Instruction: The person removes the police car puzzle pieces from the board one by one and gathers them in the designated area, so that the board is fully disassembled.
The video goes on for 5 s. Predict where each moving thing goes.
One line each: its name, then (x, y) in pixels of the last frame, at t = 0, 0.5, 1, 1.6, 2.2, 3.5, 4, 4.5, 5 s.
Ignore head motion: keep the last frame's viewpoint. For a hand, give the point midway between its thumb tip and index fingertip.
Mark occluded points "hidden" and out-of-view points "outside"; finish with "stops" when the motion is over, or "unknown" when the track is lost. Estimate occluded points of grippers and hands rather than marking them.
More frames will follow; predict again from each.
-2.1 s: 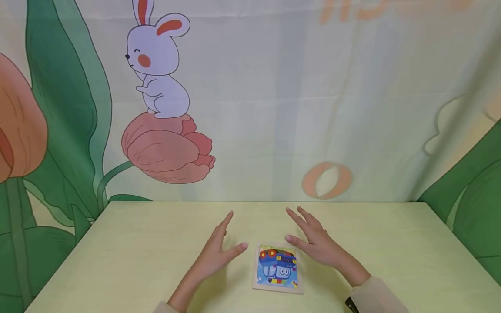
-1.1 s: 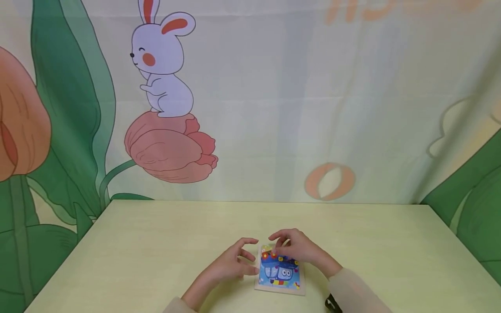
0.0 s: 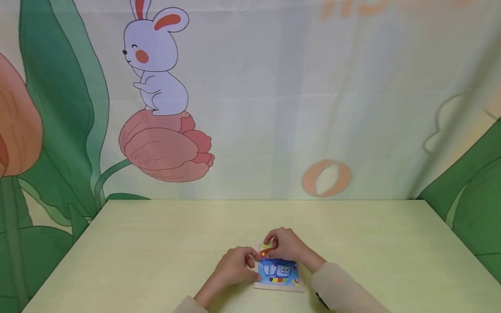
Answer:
yellow corner puzzle piece with red light: (266, 250) (267, 249) (265, 249) (286, 241) (313, 222) (302, 212) stops
right hand: (264, 242) (264, 242) (263, 240) (284, 228) (309, 210) (297, 207) (289, 214) (273, 240) (271, 244)

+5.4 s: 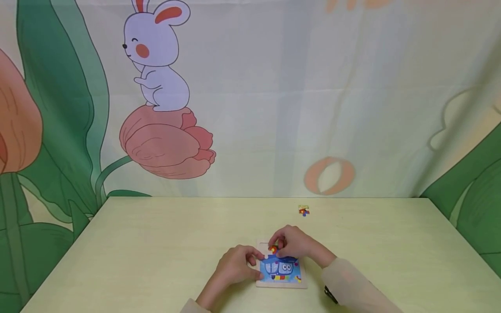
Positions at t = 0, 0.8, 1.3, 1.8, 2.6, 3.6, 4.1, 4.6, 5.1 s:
red and yellow edge puzzle piece: (276, 248) (277, 247) (277, 247) (279, 243) (319, 209) stops
right hand: (271, 244) (272, 241) (274, 244) (279, 234) (317, 203) (312, 206) (311, 206) (311, 205) (304, 215)

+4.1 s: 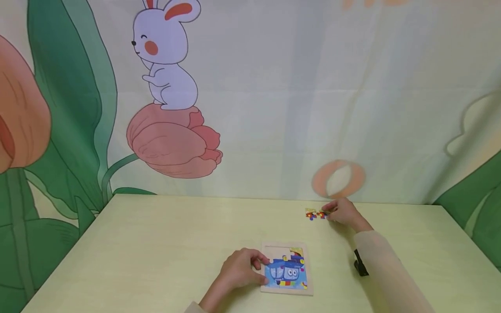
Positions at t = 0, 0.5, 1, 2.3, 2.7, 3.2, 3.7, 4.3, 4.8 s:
yellow and dark blue corner puzzle piece: (297, 255) (297, 255) (297, 255) (297, 256) (297, 255) (298, 254) (300, 251) (319, 232) (337, 219)
right hand: (319, 210) (319, 210) (311, 220) (291, 251) (291, 252) (291, 250) (295, 244) (313, 224) (330, 211)

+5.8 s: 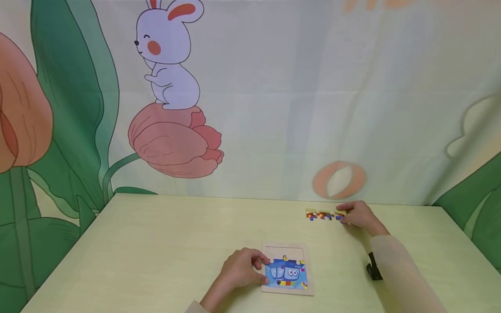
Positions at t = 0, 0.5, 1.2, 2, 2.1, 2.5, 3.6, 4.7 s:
right hand: (332, 210) (330, 212) (320, 213) (278, 248) (275, 251) (272, 254) stops

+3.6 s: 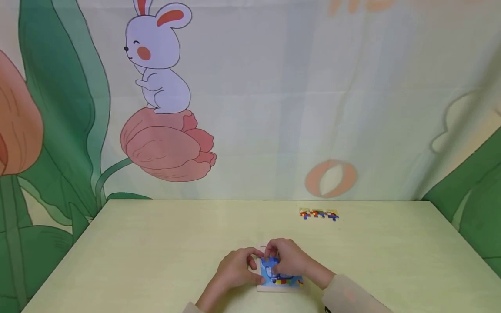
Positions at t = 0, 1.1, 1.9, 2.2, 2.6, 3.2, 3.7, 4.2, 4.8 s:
light blue edge puzzle piece: (268, 263) (267, 261) (304, 227) stops
right hand: (267, 256) (266, 255) (299, 222) (303, 219) (303, 219) (302, 221) (302, 218) (294, 234) (279, 250)

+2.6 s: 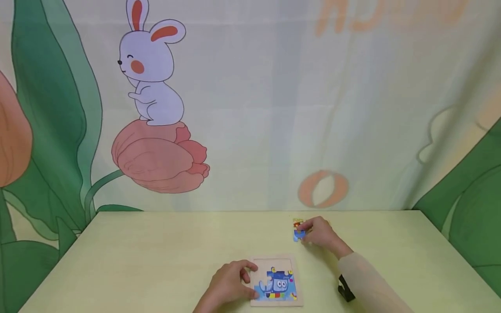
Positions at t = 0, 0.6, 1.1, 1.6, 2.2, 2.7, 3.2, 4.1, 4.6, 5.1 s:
blue and white center puzzle piece: (275, 280) (275, 280) (275, 280) (275, 280) (275, 280) (275, 278) (275, 277) (275, 277) (275, 273) (297, 247)
right hand: (297, 230) (296, 232) (296, 229) (288, 245) (272, 263) (268, 269) (269, 271) (269, 272) (269, 269) (291, 241)

